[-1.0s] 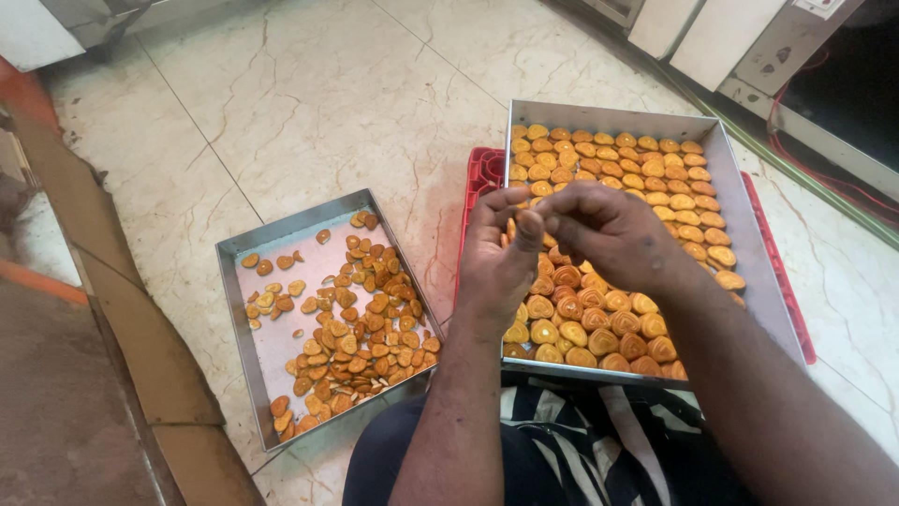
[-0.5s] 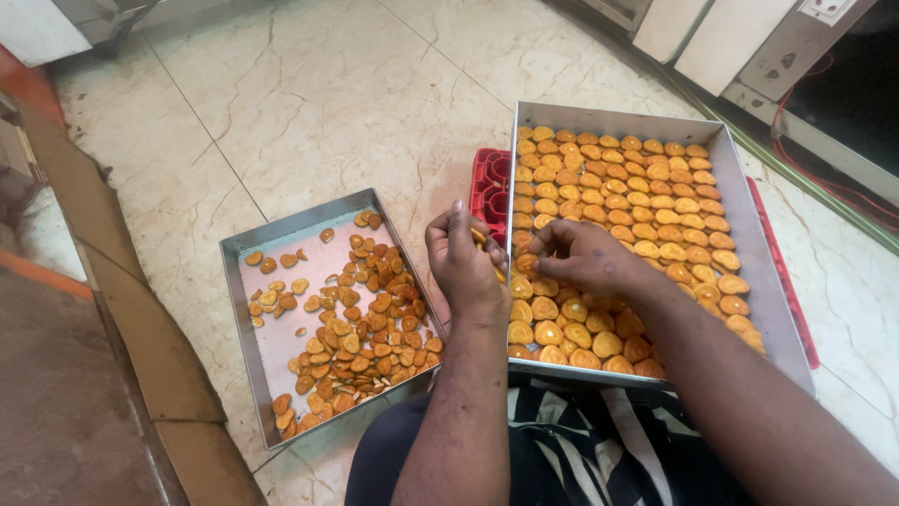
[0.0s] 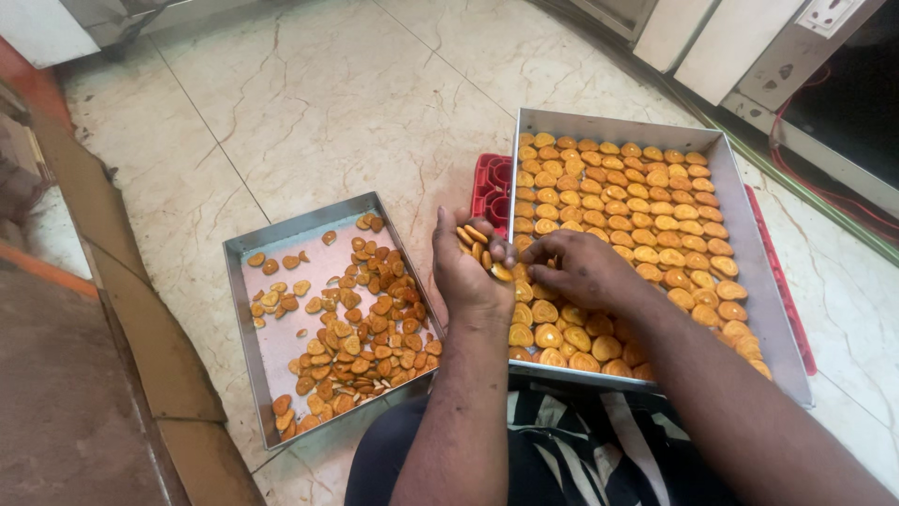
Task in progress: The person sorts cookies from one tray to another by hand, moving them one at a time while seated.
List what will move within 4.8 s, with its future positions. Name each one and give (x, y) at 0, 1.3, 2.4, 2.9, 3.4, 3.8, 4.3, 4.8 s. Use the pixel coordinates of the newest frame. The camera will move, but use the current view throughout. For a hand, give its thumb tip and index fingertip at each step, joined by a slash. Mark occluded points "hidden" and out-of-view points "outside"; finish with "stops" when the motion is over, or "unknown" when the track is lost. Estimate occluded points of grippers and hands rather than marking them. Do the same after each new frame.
handful of golden cookies: (483, 252) (498, 266) (491, 262) (492, 261) (485, 258) (490, 258) (492, 259) (495, 263)
round golden cookie: (523, 270) (528, 251) hidden hidden hidden hidden hidden hidden
round golden cookie: hidden (591, 235) (564, 252) (541, 269) (541, 273) hidden hidden hidden
round golden cookie: hidden hidden hidden hidden hidden hidden (615, 220) (589, 286)
left hand: (441, 214)/(462, 218) (465, 220)/(481, 234) (459, 219)/(470, 226) (459, 219)/(469, 225) (437, 217)/(473, 218) (451, 215)/(480, 208) (457, 215)/(477, 221) (469, 216)/(480, 222)
right hand: (530, 273)/(529, 261) (599, 242)/(595, 218) (560, 255)/(568, 231) (549, 268)/(544, 259) (550, 257)/(548, 232) (498, 259)/(489, 232) (627, 225)/(618, 210) (597, 289)/(586, 276)

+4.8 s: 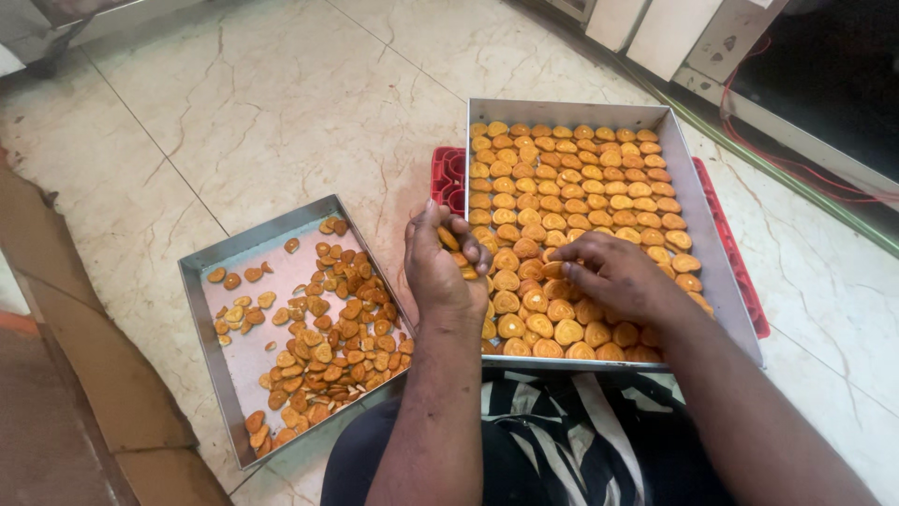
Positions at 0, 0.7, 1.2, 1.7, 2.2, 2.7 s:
round golden cookie: (555, 267) (527, 247) hidden hidden hidden hidden
round golden cookie: hidden hidden hidden (502, 246) (554, 265) (535, 277)
left hand: (427, 206)/(439, 212) (430, 207)/(442, 213) (403, 212)/(439, 211) (433, 206)/(453, 210) (436, 205)/(453, 213) (423, 209)/(449, 210)
right hand: (563, 270)/(553, 257) (535, 244)/(528, 234) (524, 249)/(522, 227) (512, 253)/(504, 240) (563, 266)/(568, 257) (545, 279)/(539, 268)

